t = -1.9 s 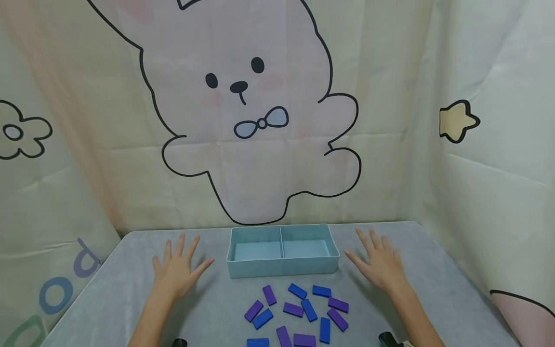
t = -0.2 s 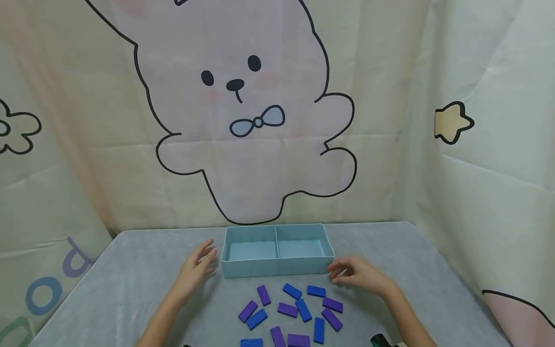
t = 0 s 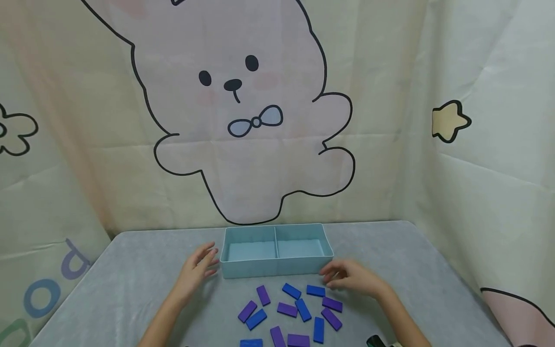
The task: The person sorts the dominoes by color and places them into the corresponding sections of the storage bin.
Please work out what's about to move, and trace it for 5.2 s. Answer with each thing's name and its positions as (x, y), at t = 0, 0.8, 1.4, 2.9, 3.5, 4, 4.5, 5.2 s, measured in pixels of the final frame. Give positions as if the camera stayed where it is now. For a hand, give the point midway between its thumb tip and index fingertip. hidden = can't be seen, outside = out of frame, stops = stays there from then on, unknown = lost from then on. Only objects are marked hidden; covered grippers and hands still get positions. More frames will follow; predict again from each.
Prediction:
blue domino: (316, 290) (315, 291) (313, 293) (312, 293) (312, 289) (308, 283) (303, 274) (289, 257)
left hand: (217, 248) (224, 253) stops
right hand: (328, 283) (318, 292) (315, 296) (316, 296) (317, 294) (312, 288) (307, 277) (292, 260)

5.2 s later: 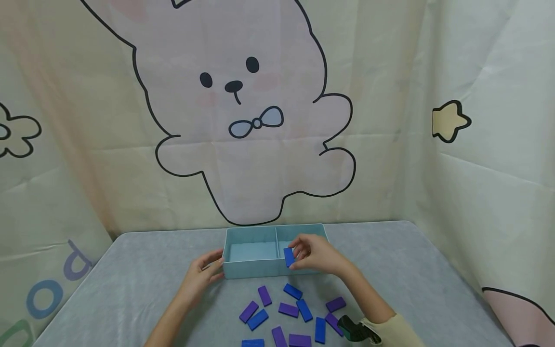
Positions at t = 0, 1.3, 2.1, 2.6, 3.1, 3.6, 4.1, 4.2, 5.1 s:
blue domino: (290, 257) (261, 244) (246, 241) (238, 243) (233, 246) (231, 249) stops
right hand: (293, 261) (264, 247) (250, 244) (241, 246) (236, 249) (234, 252) (235, 255) stops

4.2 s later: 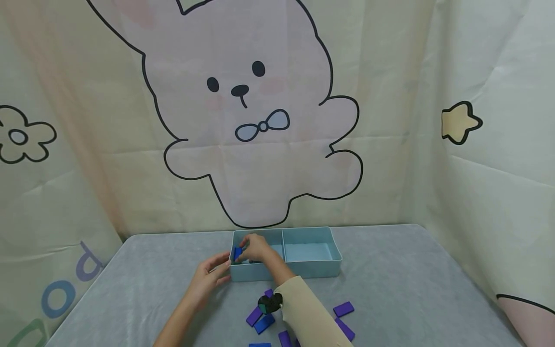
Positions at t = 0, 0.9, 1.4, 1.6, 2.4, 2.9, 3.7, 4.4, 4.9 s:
right hand: (241, 257) (241, 259) (241, 257) (242, 257) (252, 254) (258, 255) (272, 258) (288, 277) (295, 291)

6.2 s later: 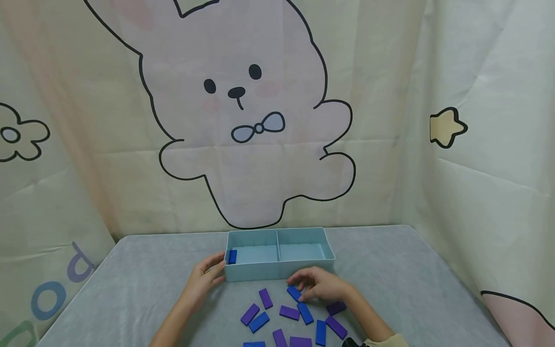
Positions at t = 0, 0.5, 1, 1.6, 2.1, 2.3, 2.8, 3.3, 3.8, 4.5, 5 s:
blue domino: (295, 293) (297, 294) (299, 296) (298, 292) (295, 285) (293, 282) (288, 273) (281, 263) (272, 254) (263, 249) (258, 249)
right hand: (297, 295) (301, 296) (302, 299) (301, 295) (298, 289) (296, 285) (290, 276) (284, 267) (274, 258) (266, 253) (261, 252)

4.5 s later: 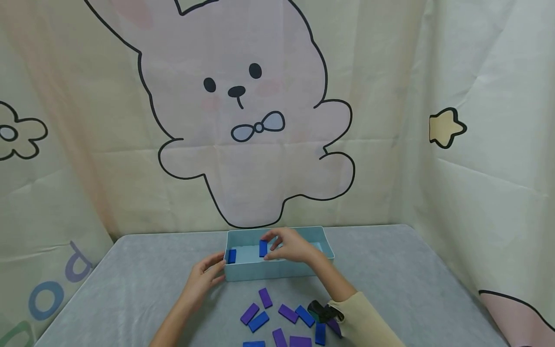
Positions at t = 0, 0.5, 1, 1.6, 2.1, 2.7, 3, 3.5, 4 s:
blue domino: (263, 249) (258, 248) (253, 246) (248, 247) (245, 248) (242, 251) (240, 253) stops
right hand: (266, 252) (261, 251) (255, 250) (250, 250) (247, 251) (245, 254) stops

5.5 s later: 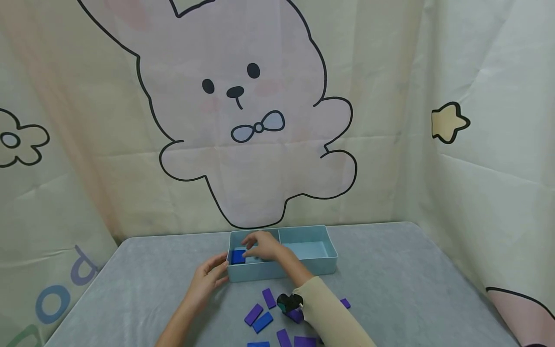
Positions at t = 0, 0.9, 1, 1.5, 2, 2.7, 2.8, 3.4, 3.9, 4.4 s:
right hand: (245, 252) (259, 255) (263, 256) (279, 264) (301, 277) (316, 302) (318, 306) (324, 320) (327, 331) (326, 333)

